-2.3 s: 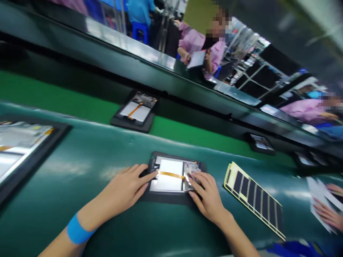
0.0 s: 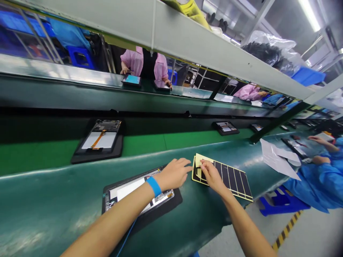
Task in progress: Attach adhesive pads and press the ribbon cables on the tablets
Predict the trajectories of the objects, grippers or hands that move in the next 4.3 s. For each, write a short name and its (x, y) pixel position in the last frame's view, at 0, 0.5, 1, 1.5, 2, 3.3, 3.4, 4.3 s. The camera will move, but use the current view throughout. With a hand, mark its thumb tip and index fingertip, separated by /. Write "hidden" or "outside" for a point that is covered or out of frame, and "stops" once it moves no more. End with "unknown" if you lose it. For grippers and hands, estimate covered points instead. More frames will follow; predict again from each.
open tablet on black foam tray: (140, 194) (140, 194) (140, 194) (140, 194) (140, 200) (133, 204) (133, 203) (130, 204)
left hand: (186, 174)/(193, 170) (190, 172)/(197, 171) (190, 175)/(198, 173) (174, 173)/(184, 170) (94, 207)/(109, 198) (97, 228)/(116, 215) (99, 230)/(117, 214) (109, 214)/(118, 193)
right hand: (203, 166)/(202, 170) (211, 174)/(209, 177) (217, 177)/(215, 179) (199, 186)/(200, 193) (125, 219)/(125, 225) (120, 203)/(122, 207) (120, 203)/(122, 206) (157, 233)/(146, 204)

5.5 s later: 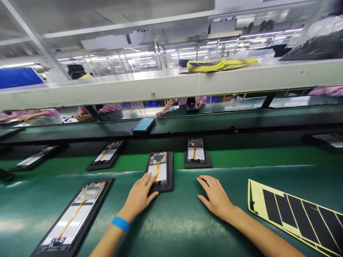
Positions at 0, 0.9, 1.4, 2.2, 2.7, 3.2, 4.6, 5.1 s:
open tablet on black foam tray: (159, 170) (164, 149) stops
open tablet on black foam tray: (197, 152) (201, 151) (191, 171) (197, 213) (204, 215) (205, 214) stops
left hand: (155, 190)/(155, 176) (193, 163)/(192, 159) (179, 171)/(178, 171) (173, 186)/(174, 183) (176, 202)/(175, 203) (172, 203)/(176, 205) (171, 221)/(179, 207) (172, 222)/(180, 207)
right hand: (202, 194)/(196, 179) (212, 153)/(212, 156) (195, 192)/(196, 192) (202, 241)/(198, 240) (185, 214)/(182, 204) (184, 218)/(182, 206) (185, 215)/(183, 206) (188, 208)/(184, 206)

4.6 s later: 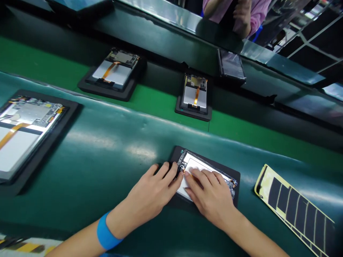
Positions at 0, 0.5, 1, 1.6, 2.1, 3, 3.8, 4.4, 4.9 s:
left hand: (167, 184)/(181, 173) (168, 186)/(182, 173) (169, 187)/(181, 174) (168, 185)/(182, 174) (167, 187)/(182, 175) (169, 185)/(183, 173) (171, 184)/(184, 172) (177, 186)/(186, 175) (224, 200)/(230, 190)
right hand: (188, 186)/(186, 174) (194, 179)/(189, 175) (189, 184)/(185, 174) (189, 188)/(184, 173) (191, 189)/(187, 173) (189, 189)/(185, 174) (192, 188)/(188, 173) (280, 210)/(275, 205) (278, 190)/(271, 187)

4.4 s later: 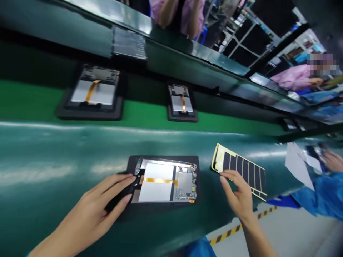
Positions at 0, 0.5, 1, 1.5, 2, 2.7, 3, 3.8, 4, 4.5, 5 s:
yellow sheet of black adhesive pads: (240, 170) (240, 170) (240, 170) (240, 170) (240, 170) (242, 170) (243, 170) (250, 175) (251, 177) hidden hidden
thin black adhesive strip: hidden hidden hidden (218, 162) (220, 164) (218, 162) (217, 162) (219, 162) (218, 165) (213, 175) (203, 196)
left hand: (126, 195)/(136, 180) (175, 189)/(182, 177) (201, 182)/(203, 176) (210, 178)/(211, 173) (208, 182)/(215, 175) (206, 183)/(211, 171) (207, 185)/(214, 172) (205, 186)/(213, 172) (206, 186)/(212, 173) (204, 181)/(213, 169) (193, 185)/(201, 178)
right hand: (222, 178)/(219, 176) (224, 163)/(221, 162) (222, 161)/(221, 163) (220, 162)/(218, 162) (224, 163)/(223, 165) (223, 159)/(222, 162) (222, 159)/(222, 161) (226, 160)/(226, 163) (231, 162)/(231, 164) (231, 195)/(230, 197) (214, 209)/(215, 211)

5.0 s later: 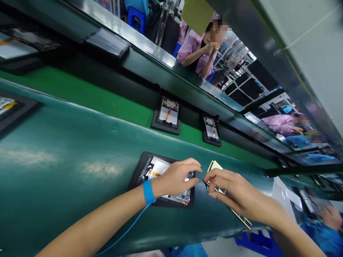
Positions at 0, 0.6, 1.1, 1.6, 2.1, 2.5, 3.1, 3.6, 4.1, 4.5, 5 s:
thin black adhesive strip: (206, 184) (203, 180) (202, 177) (196, 175) (202, 173) (198, 174) (179, 153) (174, 151) (185, 152) (192, 152) (174, 154)
left hand: (197, 180)/(203, 176) (194, 180)/(197, 184) (199, 178)/(205, 175) (196, 177)/(201, 180) (194, 177)/(196, 170) (184, 180)/(189, 172) (163, 184)/(169, 175) (157, 164)/(161, 152) (145, 157)/(150, 147) (150, 161)/(154, 153) (150, 162)/(155, 152)
right hand: (212, 193)/(213, 197) (217, 187)/(216, 193) (215, 191)/(215, 196) (216, 184)/(214, 187) (217, 176)/(214, 180) (212, 177)/(210, 174) (186, 171)/(180, 157) (181, 168)/(176, 153) unknown

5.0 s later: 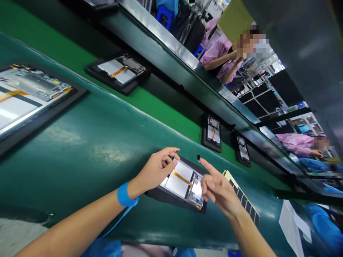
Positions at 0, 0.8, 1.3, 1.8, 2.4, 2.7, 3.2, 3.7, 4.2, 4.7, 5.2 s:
thin black adhesive strip: (199, 158) (172, 167) (171, 173) (173, 177) (176, 187) (179, 199) (175, 189) (176, 187) (178, 181) (172, 171) hidden
left hand: (177, 161)/(179, 152) (167, 176)/(171, 158) (171, 174)/(172, 160) (171, 175)/(172, 163) (172, 179)/(175, 168) (171, 174)/(176, 164) (173, 182)/(181, 172) (172, 187)/(181, 178) (171, 183)/(179, 170) (156, 163)/(161, 147) (156, 164)/(164, 153)
right hand: (208, 183)/(198, 161) (186, 213)/(175, 169) (184, 230)/(174, 175) (178, 187)/(179, 178) (185, 188)/(186, 194) (182, 201)/(184, 208) (181, 187)/(182, 194) (181, 185)/(182, 191) (181, 180)/(183, 186) (176, 174)/(176, 178) (174, 170)/(174, 172)

